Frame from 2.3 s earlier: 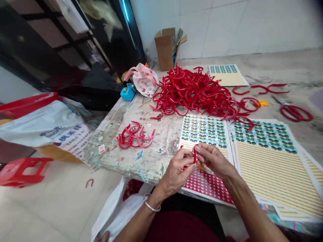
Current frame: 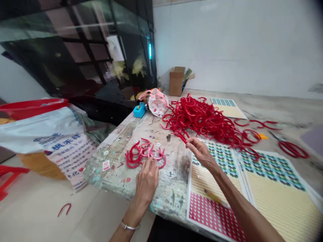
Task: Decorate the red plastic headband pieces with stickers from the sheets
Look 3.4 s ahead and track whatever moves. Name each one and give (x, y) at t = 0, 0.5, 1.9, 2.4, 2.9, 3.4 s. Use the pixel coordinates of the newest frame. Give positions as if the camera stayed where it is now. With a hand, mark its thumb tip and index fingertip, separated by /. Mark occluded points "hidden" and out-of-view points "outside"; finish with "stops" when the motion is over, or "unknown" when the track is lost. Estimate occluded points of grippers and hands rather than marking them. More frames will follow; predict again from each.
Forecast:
plain red headband: (182, 137) (213, 183) (196, 173) stops
small yellow sticker tool: (213, 197) (213, 197) (199, 192) stops
left hand: (158, 167)/(161, 159) (208, 190)/(208, 193) (193, 190)/(193, 188) stops
right hand: (188, 143)/(186, 145) (223, 187)/(217, 183) (202, 191)/(202, 193) (198, 194)/(198, 197) (200, 191)/(201, 194) (203, 190)/(202, 192)

